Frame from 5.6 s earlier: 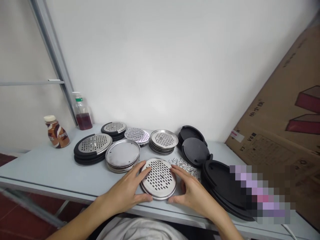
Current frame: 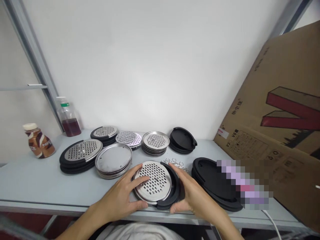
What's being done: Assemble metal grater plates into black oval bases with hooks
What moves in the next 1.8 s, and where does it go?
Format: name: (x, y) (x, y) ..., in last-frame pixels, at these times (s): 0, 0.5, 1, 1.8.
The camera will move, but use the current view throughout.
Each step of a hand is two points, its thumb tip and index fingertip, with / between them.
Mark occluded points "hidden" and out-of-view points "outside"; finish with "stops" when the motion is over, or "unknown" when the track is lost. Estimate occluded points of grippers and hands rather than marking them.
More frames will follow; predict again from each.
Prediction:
left hand: (146, 206)/(148, 178) (144, 208)/(148, 177) (144, 207)/(146, 169) (142, 197)/(146, 168)

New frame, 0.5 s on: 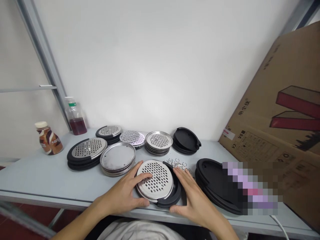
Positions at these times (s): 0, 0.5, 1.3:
left hand: (147, 205)/(150, 176) (146, 204)/(149, 167) (145, 195)/(148, 167)

